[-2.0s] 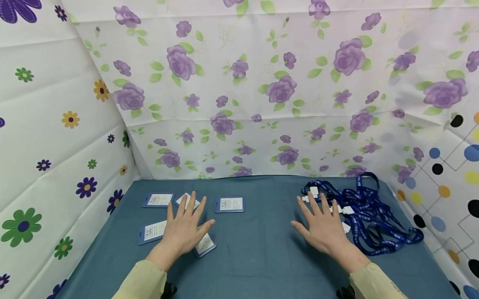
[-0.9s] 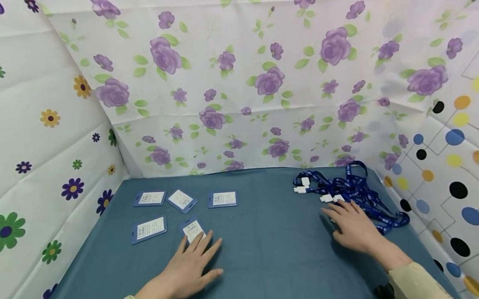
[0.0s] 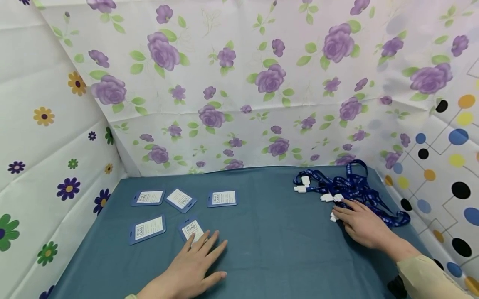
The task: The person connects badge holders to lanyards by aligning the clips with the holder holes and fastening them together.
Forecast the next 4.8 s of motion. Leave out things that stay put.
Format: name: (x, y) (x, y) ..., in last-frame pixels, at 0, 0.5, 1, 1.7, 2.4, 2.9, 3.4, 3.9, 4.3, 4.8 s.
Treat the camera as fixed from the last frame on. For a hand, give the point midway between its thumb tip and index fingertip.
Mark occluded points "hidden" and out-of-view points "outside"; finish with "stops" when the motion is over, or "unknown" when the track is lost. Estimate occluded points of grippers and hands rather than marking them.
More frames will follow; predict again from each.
blue badge holder with white card: (192, 231) (192, 231) (192, 231) (192, 231) (192, 231) (192, 231) (191, 235) (206, 237) (214, 236) (221, 233)
blue lanyard with white clip: (339, 218) (332, 218) (322, 217) (317, 217) (316, 223) (330, 222) (335, 221) stops
left hand: (225, 254) (255, 254) (279, 241) (297, 229) (275, 233) (234, 235) (203, 245) (212, 231) stops
right hand: (331, 215) (323, 219) (318, 219) (314, 219) (311, 220) (270, 217) (282, 219) stops

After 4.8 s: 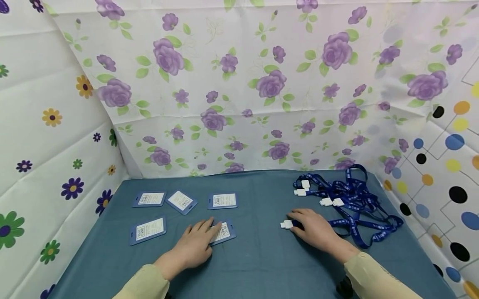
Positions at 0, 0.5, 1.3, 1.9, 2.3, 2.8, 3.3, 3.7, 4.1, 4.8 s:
blue badge holder with white card: (222, 233) (228, 235) (238, 234) (242, 233) (246, 233) (246, 233) (247, 233) (247, 232) hidden hidden
blue lanyard with white clip: (337, 223) (335, 223) (332, 224) (330, 225) (327, 225) (327, 225) (327, 224) (327, 225) hidden hidden
left hand: (215, 231) (219, 232) (227, 230) (228, 229) (232, 229) unknown
right hand: (285, 220) (281, 222) (276, 224) (273, 225) stops

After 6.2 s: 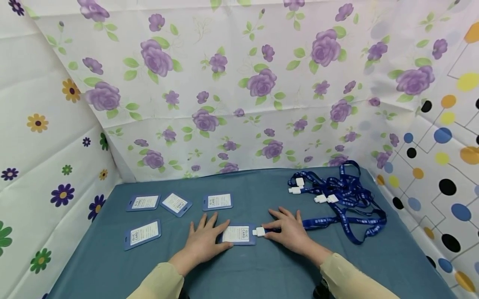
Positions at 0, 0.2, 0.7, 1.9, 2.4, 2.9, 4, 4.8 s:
blue badge holder with white card: (237, 235) (231, 234) (212, 232) hidden (205, 227) stops
blue badge holder with white card: (218, 201) (218, 201) (218, 201) (218, 201) (218, 201) (218, 201) (218, 201) (201, 202)
blue badge holder with white card: (176, 204) (176, 204) (176, 204) (176, 204) (176, 204) (176, 204) (176, 204) (156, 205)
blue badge holder with white card: (144, 203) (144, 203) (144, 203) (144, 203) (144, 203) (144, 203) (144, 203) (134, 203)
blue lanyard with white clip: (317, 222) (314, 221) (280, 225) stops
left hand: (229, 229) (223, 229) (204, 228) (221, 214) (202, 225) (194, 226) (207, 220) (196, 211)
right hand: (261, 228) (264, 226) (280, 223) (290, 221) (290, 221) (296, 219) (299, 217) (295, 220)

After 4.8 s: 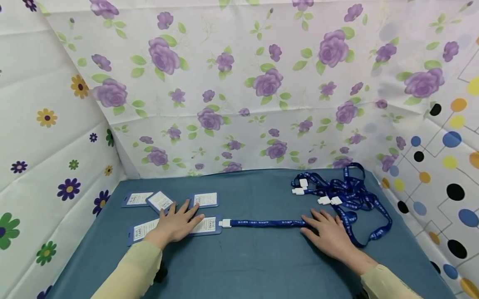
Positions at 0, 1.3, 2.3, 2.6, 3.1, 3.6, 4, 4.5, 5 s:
blue badge holder with white card: (205, 225) (204, 226) (194, 198) (188, 192) (183, 188) stops
blue badge holder with white card: (204, 200) (164, 226) stops
blue badge holder with white card: (160, 202) (150, 207) stops
blue lanyard with white clip: (281, 223) (281, 224) (260, 206) (252, 196) (254, 183) stops
blue lanyard with white clip: hidden hidden hidden hidden hidden hidden hidden (356, 187) (345, 198)
left hand: (199, 209) (211, 242) (201, 206) (195, 198) (189, 194) (189, 194) (198, 196) (229, 221) (280, 236)
right hand: (297, 221) (297, 229) (265, 214) (254, 201) (261, 186) (263, 183) (282, 188) (324, 194) (336, 198)

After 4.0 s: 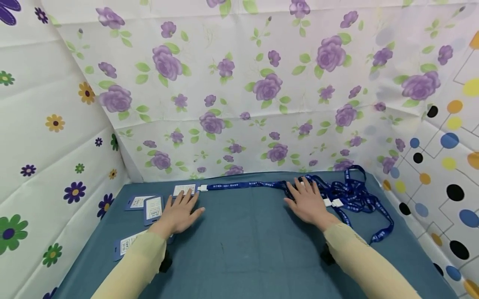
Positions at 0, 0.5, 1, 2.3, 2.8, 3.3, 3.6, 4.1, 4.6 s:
blue lanyard with white clip: hidden (357, 189) (346, 199) (352, 185) (370, 162) (368, 207) (367, 234) (354, 234) (355, 235)
left hand: (200, 199) (231, 223) (281, 238) (309, 233) (315, 228) (316, 242) (282, 250) (251, 246) (236, 243)
right hand: (283, 190) (325, 196) (337, 200) (346, 162) (390, 102) unknown

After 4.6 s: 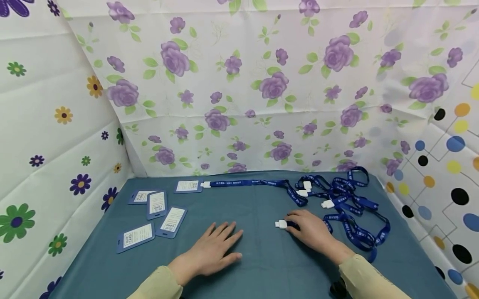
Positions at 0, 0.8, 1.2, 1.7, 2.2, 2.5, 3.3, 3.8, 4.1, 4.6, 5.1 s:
blue badge holder with white card: (172, 221) (174, 217) (179, 217) (203, 217) (209, 220) (209, 219) (208, 217) (209, 220) stops
left hand: (239, 240) (184, 226) (189, 227) (210, 226) (208, 230) (204, 236) (214, 228) (209, 224) stops

